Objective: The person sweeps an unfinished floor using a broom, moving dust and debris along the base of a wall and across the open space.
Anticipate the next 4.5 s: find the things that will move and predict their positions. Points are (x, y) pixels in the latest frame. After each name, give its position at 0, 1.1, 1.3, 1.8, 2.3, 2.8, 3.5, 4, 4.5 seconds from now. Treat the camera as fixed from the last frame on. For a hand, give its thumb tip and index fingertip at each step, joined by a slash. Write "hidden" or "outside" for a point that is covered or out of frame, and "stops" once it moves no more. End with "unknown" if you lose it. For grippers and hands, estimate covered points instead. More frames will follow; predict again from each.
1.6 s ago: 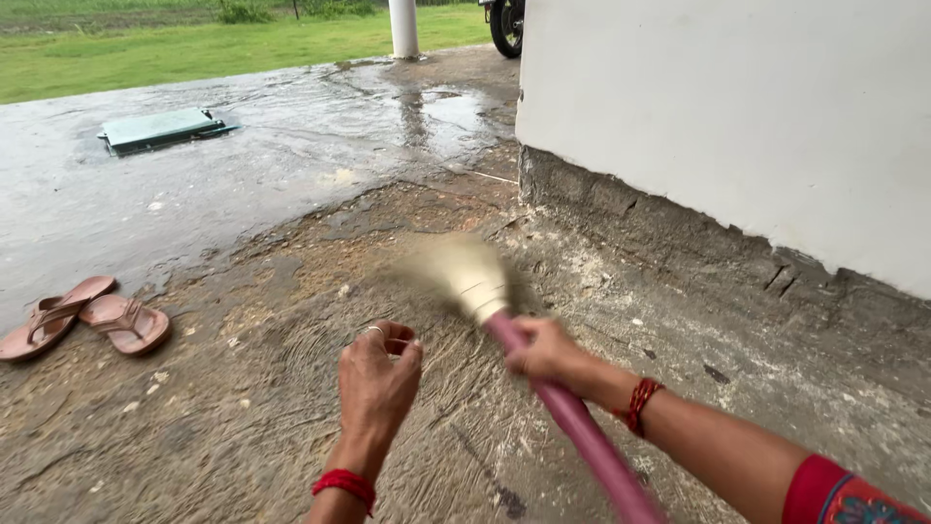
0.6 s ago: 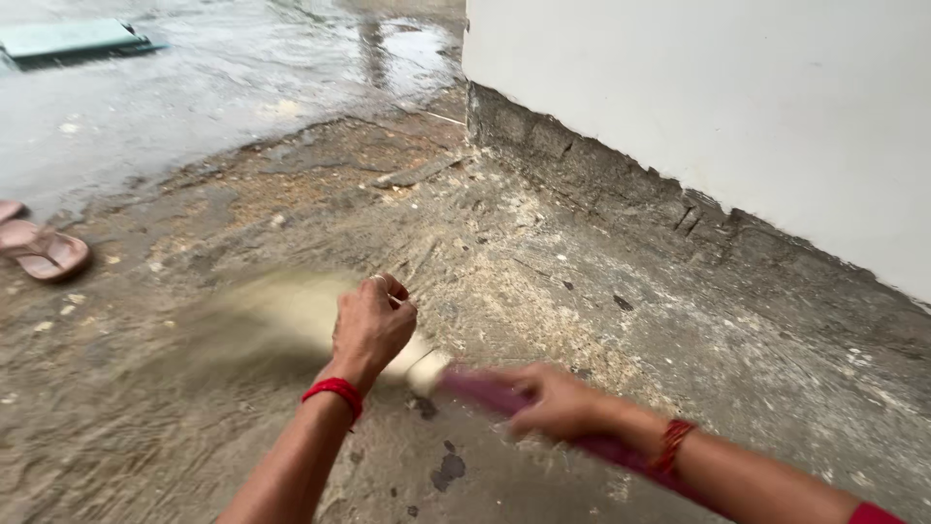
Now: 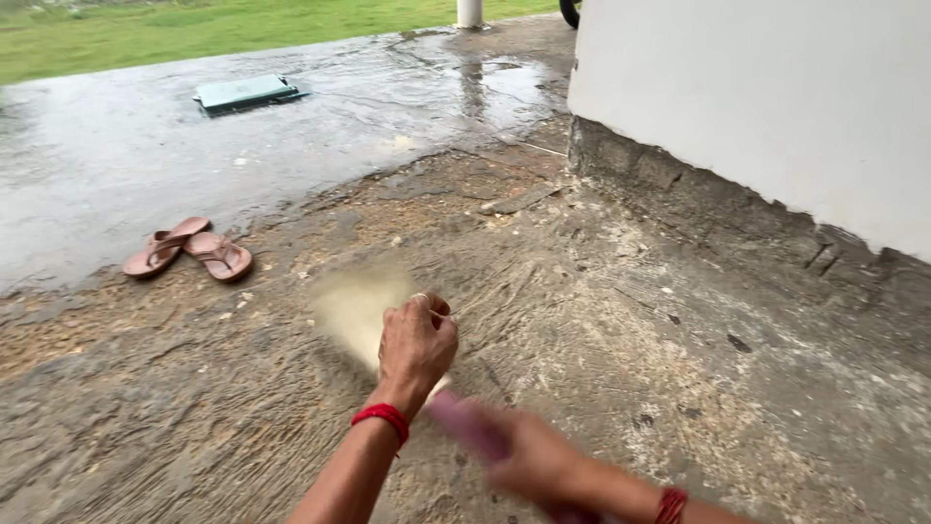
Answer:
grass broom with maroon handle: (428, 390) (571, 361) (451, 401) (724, 370) (732, 403) outside hidden hidden hidden
left hand: (447, 320)/(444, 312) (478, 332)/(475, 320) (522, 339)/(519, 328) (584, 351)/(550, 339) (776, 402)/(782, 416) outside unknown
right hand: (500, 479)/(472, 416) (573, 459)/(583, 396) (567, 523)/(525, 431) (723, 484)/(744, 412) outside/(846, 417) outside unknown

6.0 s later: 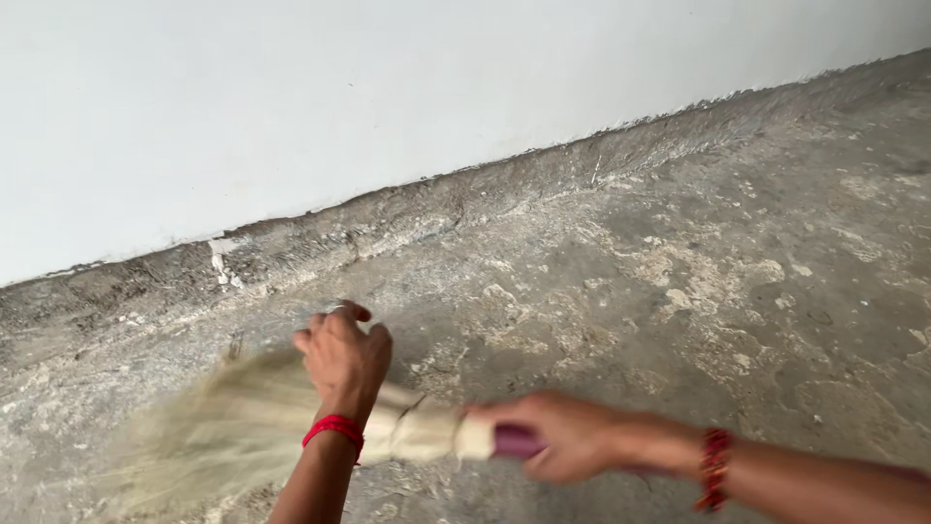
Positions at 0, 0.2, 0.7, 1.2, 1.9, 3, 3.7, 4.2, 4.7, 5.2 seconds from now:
grass broom with maroon handle: (458, 435) (584, 332) (543, 438) outside outside outside (778, 505) outside (781, 485) (677, 389)
left hand: (371, 337)/(364, 319) (358, 336)/(351, 319) (476, 318)/(469, 304) (692, 358)/(683, 335) (913, 396)/(904, 376) (865, 398)/(858, 382) (690, 376)/(686, 345) (689, 400)/(669, 373) (635, 353)/(615, 327) (561, 333)/(544, 306)
right hand: (532, 464)/(463, 429) (624, 378)/(583, 327) (607, 507)/(557, 427) outside outside outside outside/(812, 493) outside outside/(828, 508) (697, 471)/(688, 420)

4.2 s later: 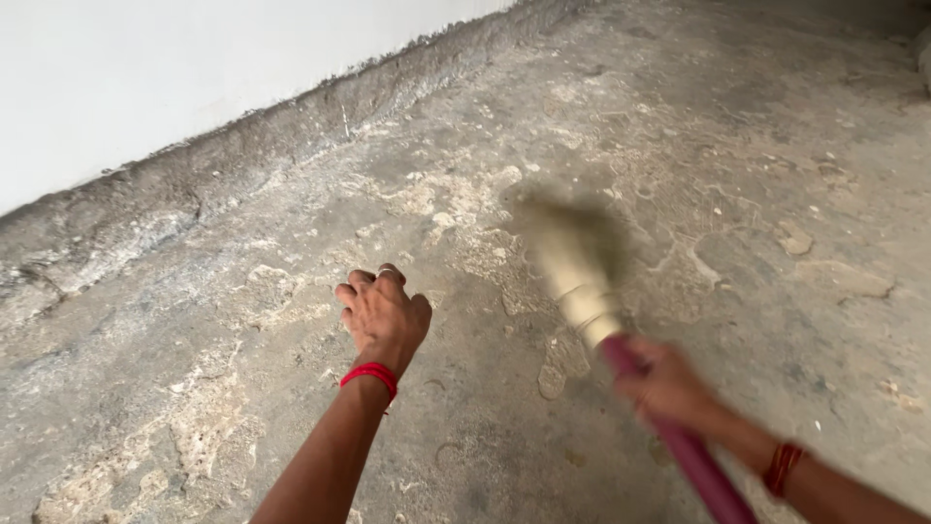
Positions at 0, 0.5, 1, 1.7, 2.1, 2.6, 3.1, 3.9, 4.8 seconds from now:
grass broom with maroon handle: (598, 325) (479, 344) (415, 304) (508, 259) (404, 383) (617, 297) (549, 275) (363, 362) (578, 332)
left hand: (413, 308)/(399, 293) (359, 285)/(340, 269) (290, 291)/(271, 271) (308, 301)/(292, 282) (354, 296)/(346, 280) (418, 301)/(397, 280) (421, 284)/(409, 276) (360, 288)/(363, 282) (484, 281)/(479, 276)
right hand: (616, 386)/(614, 348) (537, 408)/(511, 346) (440, 362)/(431, 326) (488, 319)/(502, 284) (482, 446)/(452, 378) (597, 338)/(610, 316) (595, 347)/(578, 291) (433, 413)/(389, 365) (603, 418)/(602, 377)

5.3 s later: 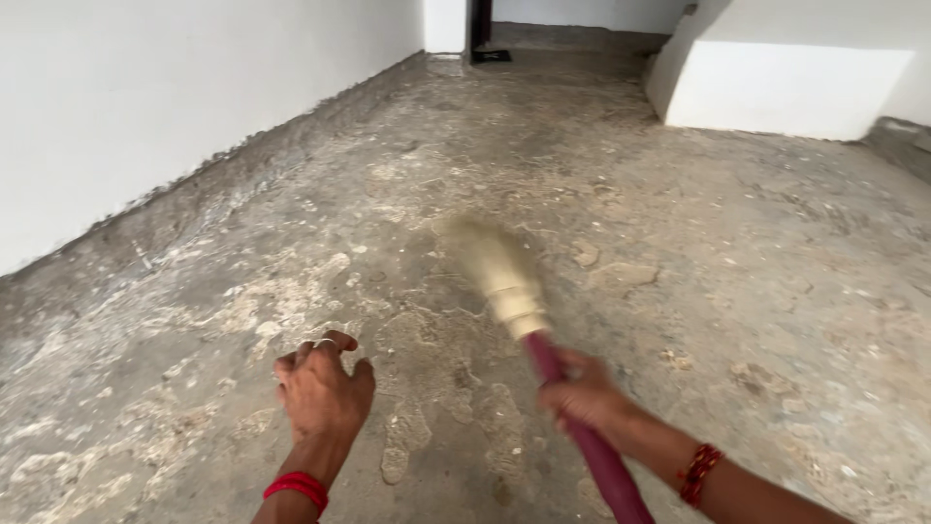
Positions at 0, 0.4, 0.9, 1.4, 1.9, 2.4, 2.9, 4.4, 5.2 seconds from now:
grass broom with maroon handle: (527, 323) (528, 372) (624, 305) (567, 359) (616, 349) (798, 431) (521, 412) (576, 301) (564, 257)
left hand: (361, 372)/(350, 348) (449, 364)/(433, 336) (515, 357)/(506, 322) (581, 319)/(570, 294) (621, 318)/(608, 300) (636, 362)/(621, 343) (549, 312)/(537, 295) (409, 314)/(405, 306) (376, 284)/(370, 276)
right hand: (539, 408)/(546, 357) (533, 443)/(529, 407) (620, 372)/(633, 332) (564, 418)/(555, 367) (641, 418)/(632, 371) (753, 450)/(766, 447) (632, 488)/(567, 414) (553, 335)/(563, 329) (550, 308)/(571, 299)

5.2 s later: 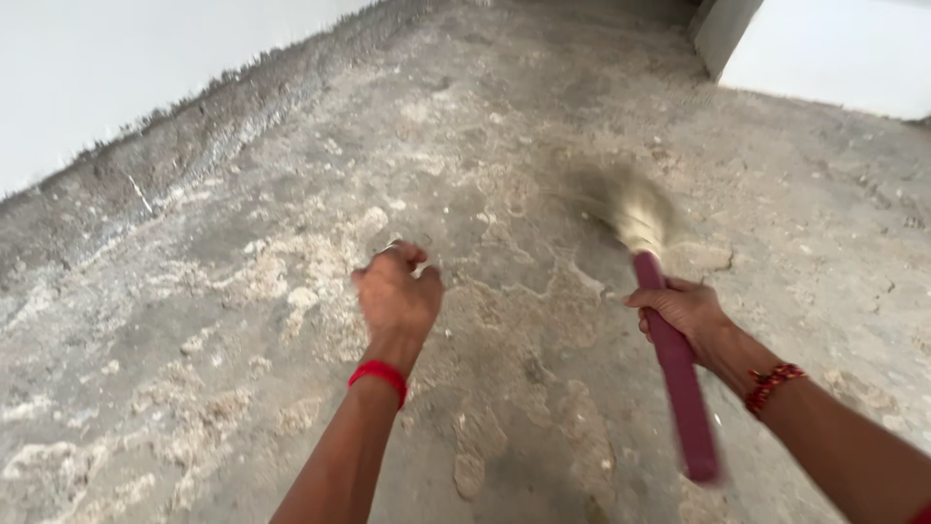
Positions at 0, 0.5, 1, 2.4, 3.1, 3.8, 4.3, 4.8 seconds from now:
grass broom with maroon handle: (643, 247) (408, 344) (631, 223) (476, 257) (471, 206) (287, 335) (467, 251) (365, 278)
left hand: (428, 272)/(419, 261) (399, 236)/(399, 228) (476, 271)/(468, 257) (478, 266)/(470, 251) (359, 285)/(345, 266) (360, 265)/(347, 247) (369, 288)/(340, 291) (408, 271)/(398, 293)
right hand: (626, 307)/(644, 295) (508, 398)/(458, 346) (635, 290)/(648, 262) (527, 311)/(503, 281) (464, 254)/(470, 244) (422, 361)/(383, 331) (500, 323)/(491, 301) (463, 323)/(443, 282)

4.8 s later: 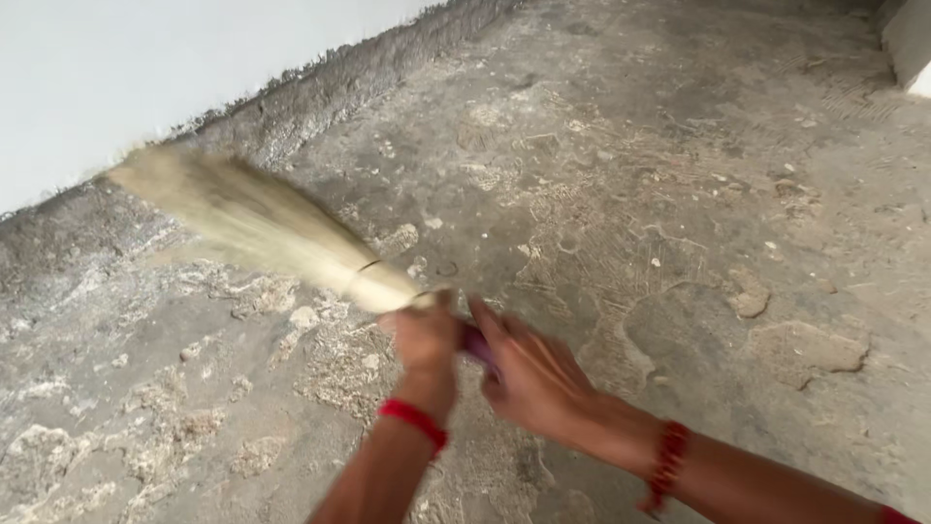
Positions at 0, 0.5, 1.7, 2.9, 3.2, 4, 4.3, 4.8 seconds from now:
grass broom with maroon handle: (396, 297) (674, 260) (464, 343) (808, 304) (858, 392) (809, 312) (638, 293) (874, 260)
left hand: (448, 292)/(436, 313) (445, 299)/(435, 283) (385, 292)/(377, 280) (672, 210)/(667, 216) (699, 230)/(694, 234) (565, 243)/(558, 234) (549, 251)/(542, 235) (605, 236)/(601, 230)
right hand: (498, 373)/(483, 316) (651, 262)/(652, 270) (488, 395)/(484, 359) (813, 363)/(800, 358) (817, 427)/(813, 425) (761, 294)/(774, 302) (655, 363)/(667, 319) (850, 272)/(856, 277)

